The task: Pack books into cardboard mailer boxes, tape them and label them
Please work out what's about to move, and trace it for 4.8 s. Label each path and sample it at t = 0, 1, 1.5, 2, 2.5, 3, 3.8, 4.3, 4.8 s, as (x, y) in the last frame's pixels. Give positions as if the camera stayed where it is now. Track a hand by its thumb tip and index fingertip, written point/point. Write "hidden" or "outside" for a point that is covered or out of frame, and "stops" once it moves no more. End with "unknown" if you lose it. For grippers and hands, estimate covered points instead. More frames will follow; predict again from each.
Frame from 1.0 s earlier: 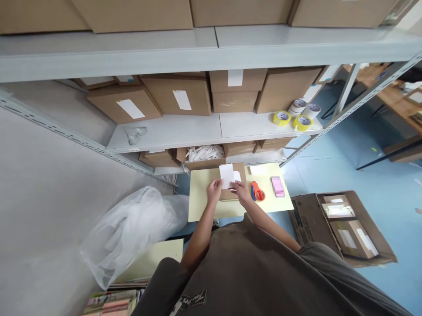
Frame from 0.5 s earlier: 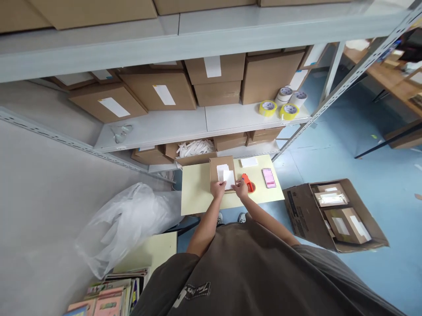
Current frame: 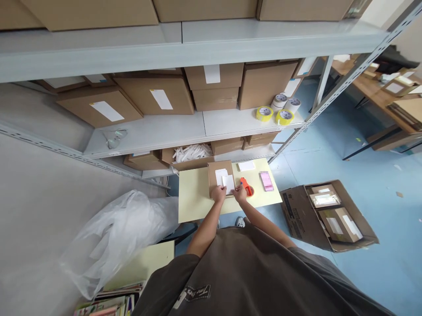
small brown cardboard mailer box: (222, 179) (222, 179) (205, 180) (208, 172) (264, 168) (337, 202) (327, 226) stops
left hand: (225, 187)/(225, 189) (227, 190)/(227, 181) (192, 188)/(194, 186) (200, 187)/(195, 178) (257, 179)/(253, 168) (351, 208)/(346, 198) (364, 188)/(357, 182) (293, 169)/(290, 162) (235, 178)/(231, 171)
right hand: (233, 190)/(236, 189) (231, 199)/(229, 193) (214, 188)/(216, 185) (212, 187)/(216, 179) (269, 188)/(275, 183) (364, 226)/(366, 223) (418, 223)/(416, 219) (322, 175)/(317, 170) (257, 175)/(255, 169)

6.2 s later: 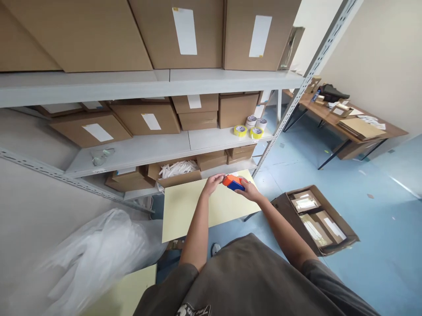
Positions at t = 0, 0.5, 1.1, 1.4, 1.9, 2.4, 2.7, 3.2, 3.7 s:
orange and blue tape dispenser: (233, 183) (230, 183) (229, 179) (230, 162) (221, 141) (221, 137) stops
left hand: (225, 176)/(226, 176) (217, 174)/(218, 176) (208, 171)/(210, 171) (202, 164)/(194, 157) (205, 157)/(201, 152) (203, 156)/(201, 153) (196, 166)/(194, 162) (176, 201)/(169, 198) outside
right hand: (235, 190)/(236, 185) (232, 192)/(233, 187) (229, 184)/(231, 180) (231, 166)/(231, 161) (225, 142)/(221, 138) (220, 141)/(218, 137) (215, 155)/(211, 153) (190, 177)/(185, 175) (116, 261)/(110, 257)

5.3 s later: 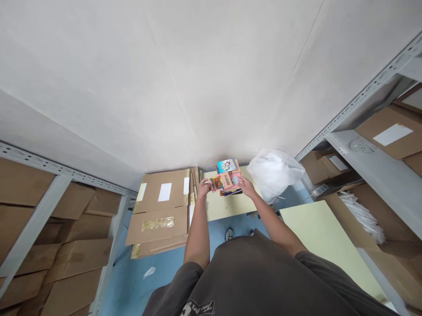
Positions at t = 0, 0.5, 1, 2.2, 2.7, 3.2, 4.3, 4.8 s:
small pink book: (221, 182) (254, 175) (344, 216) (420, 259) outside outside outside (356, 245)
left hand: (214, 181)/(210, 181) (249, 182)/(247, 177) (333, 214)/(331, 208) (416, 258)/(413, 256) outside outside (407, 263)/(406, 251) (346, 239)/(344, 231)
right hand: (238, 184)/(237, 177) (259, 181)/(261, 178) (354, 227)/(351, 220) (413, 269)/outside outside outside outside (363, 258)/(363, 253)

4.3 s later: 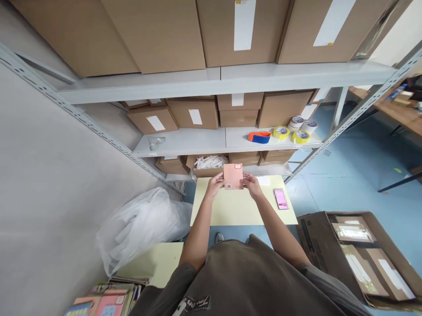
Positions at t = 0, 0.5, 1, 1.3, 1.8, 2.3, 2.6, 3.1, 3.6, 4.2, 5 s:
orange and blue tape dispenser: (259, 137) (259, 137) (259, 137) (259, 137) (259, 137) (259, 137) (259, 137) (259, 137) (256, 136) (261, 170) (262, 200)
small pink book: (233, 176) (224, 189) (218, 190) (219, 189) (203, 184) stops
left hand: (226, 181)/(224, 172) (220, 192)/(217, 188) (216, 194)/(215, 189) (216, 197)/(219, 191) (201, 196)/(204, 189) (202, 191)/(205, 184) (217, 181)/(219, 174) (239, 171)/(240, 164) (237, 175)/(238, 170) (233, 181)/(235, 176) (239, 201)/(242, 195)
right hand: (241, 180)/(241, 174) (230, 191)/(230, 186) (222, 193)/(223, 191) (223, 197)/(221, 192) (209, 195)/(204, 188) (219, 190)/(216, 184) (231, 184)/(230, 178) (260, 159)/(259, 152) (256, 141)/(258, 137) (263, 176)/(262, 171) (261, 203)/(262, 200)

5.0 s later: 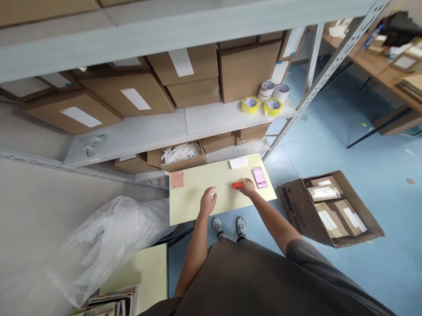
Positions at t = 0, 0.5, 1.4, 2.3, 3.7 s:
clear bubble wrap sheet: hidden hidden hidden (42, 302) (201, 198)
left hand: (214, 193)/(216, 187) (173, 218)/(173, 209) (116, 246)/(117, 243) (73, 279)/(76, 270) (188, 207)/(193, 197)
right hand: (240, 188)/(240, 183) (191, 183)/(189, 178) (121, 238)/(122, 234) (55, 292)/(60, 283) (221, 191)/(222, 192)

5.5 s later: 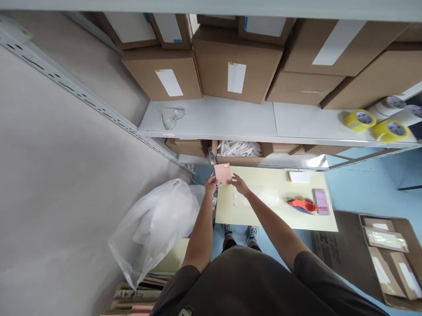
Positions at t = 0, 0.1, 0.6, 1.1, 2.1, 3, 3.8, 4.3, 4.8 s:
small pink book: (223, 174) (231, 178) (242, 193) (243, 190) (256, 193) (272, 199) (244, 185) (230, 178) (233, 184)
clear bubble wrap sheet: (257, 197) (257, 197) (257, 198) (259, 197) (259, 195) (274, 200) (244, 185) (230, 178) (236, 188)
right hand: (230, 182)/(232, 175) (237, 184)/(239, 180) (250, 200)/(249, 199) (245, 200)/(243, 195) (262, 202)/(260, 198) (277, 205)/(274, 209) (244, 187)/(243, 188) (237, 181)/(237, 178) (259, 179)/(258, 171)

